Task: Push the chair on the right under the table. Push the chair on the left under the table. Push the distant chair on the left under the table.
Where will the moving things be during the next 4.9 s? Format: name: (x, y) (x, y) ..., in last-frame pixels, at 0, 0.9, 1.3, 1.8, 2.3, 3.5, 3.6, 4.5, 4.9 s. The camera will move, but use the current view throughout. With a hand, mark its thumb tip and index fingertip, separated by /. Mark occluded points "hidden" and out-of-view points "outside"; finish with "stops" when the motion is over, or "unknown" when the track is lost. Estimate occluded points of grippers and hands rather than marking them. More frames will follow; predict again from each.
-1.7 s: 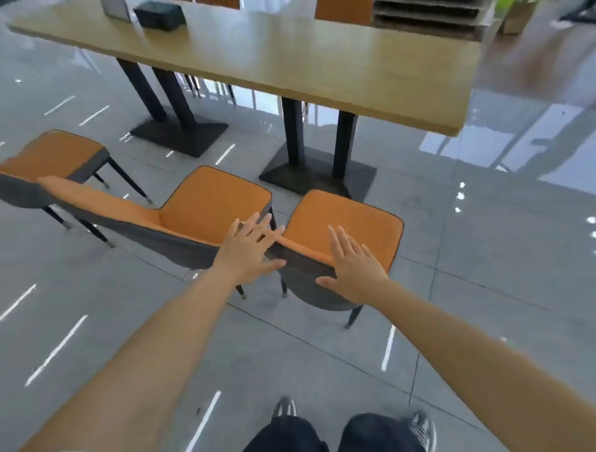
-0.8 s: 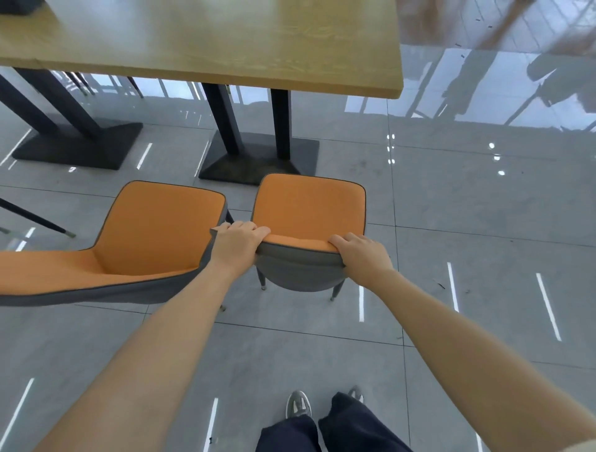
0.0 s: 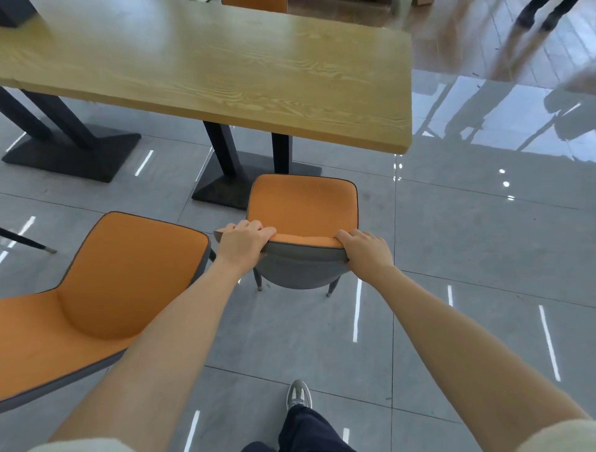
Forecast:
orange chair with gray back: (107, 294) (107, 294) (107, 294) (107, 294) (102, 293) (164, 199) (169, 196) (180, 189) (180, 189)
left hand: (265, 245)/(269, 230) (214, 227)/(208, 192) (85, 219)/(78, 178) outside outside (17, 183)/(37, 177) (27, 175)/(46, 169) outside outside
right hand: (349, 250)/(338, 240) (271, 237)/(281, 201) (126, 230)/(155, 185) outside outside (84, 202)/(81, 194) (93, 194)/(90, 186) outside outside

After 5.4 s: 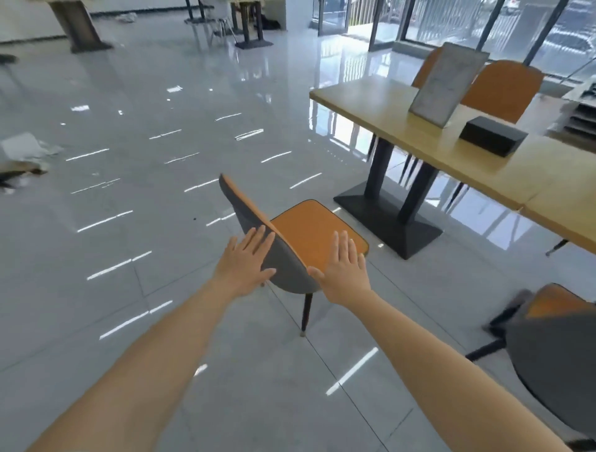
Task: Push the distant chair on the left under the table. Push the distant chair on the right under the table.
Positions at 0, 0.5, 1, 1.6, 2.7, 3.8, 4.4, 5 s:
orange chair with gray back: (298, 244) (298, 244) (306, 253) (315, 246) (356, 201) (372, 204) stops
left hand: (275, 264)/(269, 227) (220, 207)/(223, 176) (232, 201)/(250, 188) (251, 184)/(262, 184) (319, 132)/(328, 133) (285, 102)/(290, 91) (270, 72)/(274, 64) (306, 48)/(310, 40)
right hand: (307, 263)/(335, 230) (231, 213)/(253, 186) (241, 219)/(259, 201) (274, 204)/(276, 201) (340, 146)/(340, 142) (291, 104)/(305, 94) (276, 73)/(288, 65) (311, 50)/(321, 43)

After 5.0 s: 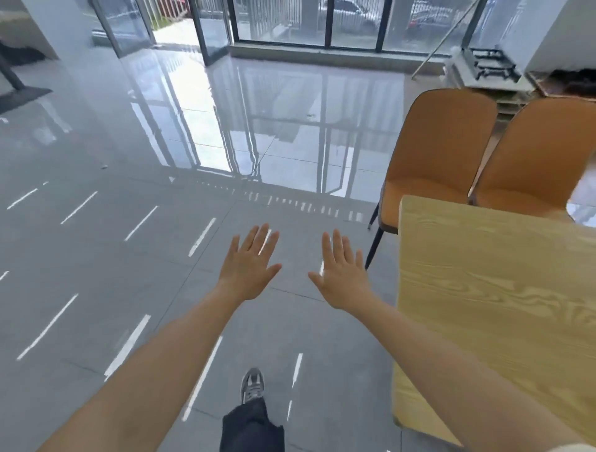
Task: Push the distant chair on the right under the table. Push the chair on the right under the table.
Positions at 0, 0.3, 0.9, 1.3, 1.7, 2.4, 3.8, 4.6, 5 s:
orange chair with gray back: (436, 158) (436, 158) (436, 158) (436, 158) (436, 158) (436, 158) (435, 183) (431, 225) (430, 227)
left hand: (279, 259)/(273, 226) (280, 171)/(280, 146) (337, 89)/(340, 72) (370, 66)/(376, 52) (416, 55)/(429, 43) (485, 86)/(506, 82) (467, 113)/(462, 117) (468, 137)/(465, 141) (476, 130)/(479, 137)
right hand: (309, 268)/(327, 230) (297, 182)/(317, 158) (346, 91)/(362, 76) (378, 73)/(394, 63) (419, 61)/(438, 52) (475, 86)/(491, 86) (436, 108)/(442, 108) (441, 131)/(445, 135) (444, 129)/(447, 133)

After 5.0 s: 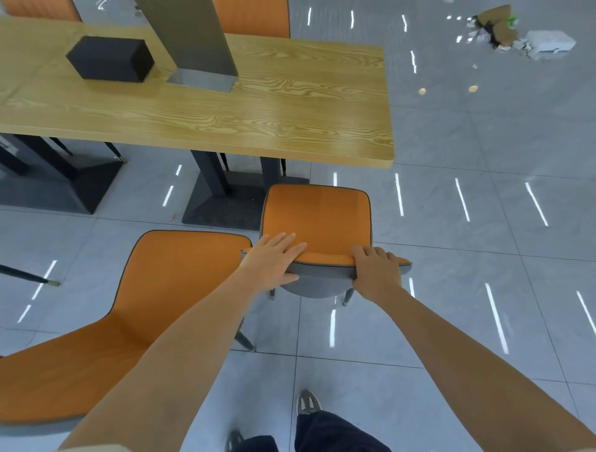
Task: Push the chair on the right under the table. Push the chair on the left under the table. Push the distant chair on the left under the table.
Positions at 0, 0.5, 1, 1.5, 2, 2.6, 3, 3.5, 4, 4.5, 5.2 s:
orange chair with gray back: (317, 240) (343, 231) stops
orange chair with gray back: (149, 312) (149, 312) (149, 312) (165, 296) (187, 251) (201, 231) (203, 230) (201, 224) stops
left hand: (299, 271)/(305, 238) (150, 295)/(156, 253) (14, 438)/(44, 362) (10, 370)/(46, 340) (56, 285)/(80, 258) (85, 248)/(106, 226) (42, 250)/(48, 217) outside outside outside outside
right hand: (357, 274)/(354, 254) (183, 303)/(212, 259) (50, 442)/(88, 358) (96, 381)/(98, 355) (117, 296)/(125, 273) (141, 256)/(147, 233) (78, 256)/(103, 219) outside outside outside outside

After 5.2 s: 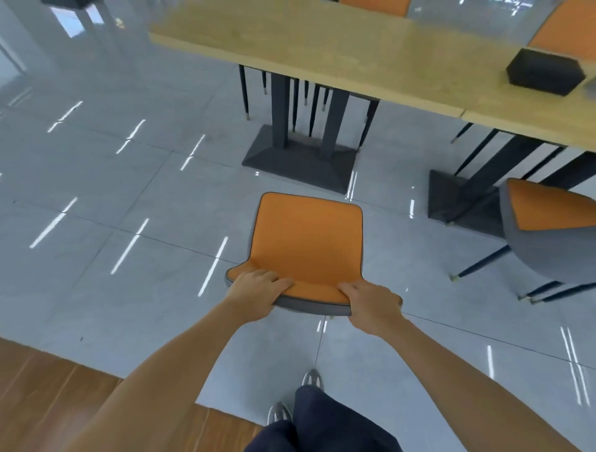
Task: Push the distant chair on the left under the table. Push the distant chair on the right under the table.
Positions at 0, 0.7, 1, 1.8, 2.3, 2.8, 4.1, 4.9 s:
orange chair with gray back: (551, 228) (551, 228) (551, 228) (551, 228) (551, 228) (551, 228) (551, 228) (567, 229)
orange chair with gray back: (307, 256) (293, 214) (289, 194) (292, 172) (290, 168) (272, 161) stops
left hand: (276, 293)/(292, 274) (252, 194)/(267, 183) (240, 156)/(254, 146) (242, 117)/(256, 110) (249, 119)/(260, 100) (325, 124)/(343, 105) outside outside
right hand: (350, 302)/(337, 288) (317, 204)/(309, 197) (299, 167)/(293, 163) (291, 130)/(287, 123) (283, 133)/(296, 111) (350, 134)/(385, 123) outside outside

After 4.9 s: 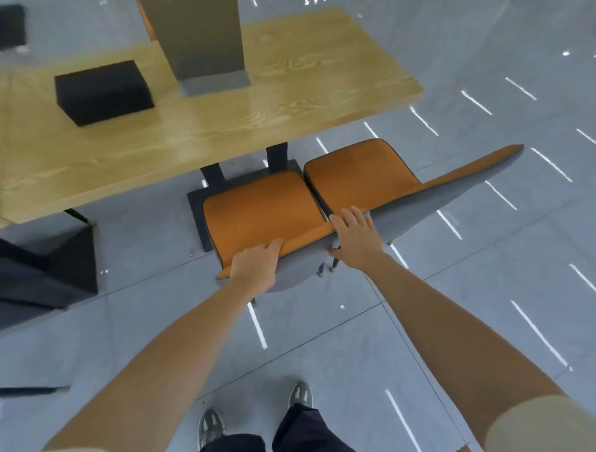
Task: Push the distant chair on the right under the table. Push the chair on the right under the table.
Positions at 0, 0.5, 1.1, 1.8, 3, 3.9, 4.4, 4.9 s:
orange chair with gray back: (272, 228) (262, 238) (210, 276) (52, 336) outside (40, 332) hidden hidden
left hand: (265, 265)/(278, 238) (240, 278)/(244, 270) (129, 335)/(143, 326) outside outside (294, 263)/(291, 217) (446, 208)/(446, 163) (461, 193)/(468, 156)
right hand: (328, 249)/(332, 213) (325, 253)/(314, 241) (230, 322)/(211, 310) (70, 388)/(53, 374) outside (313, 272)/(343, 227) (450, 204)/(493, 171) (480, 181)/(509, 141)

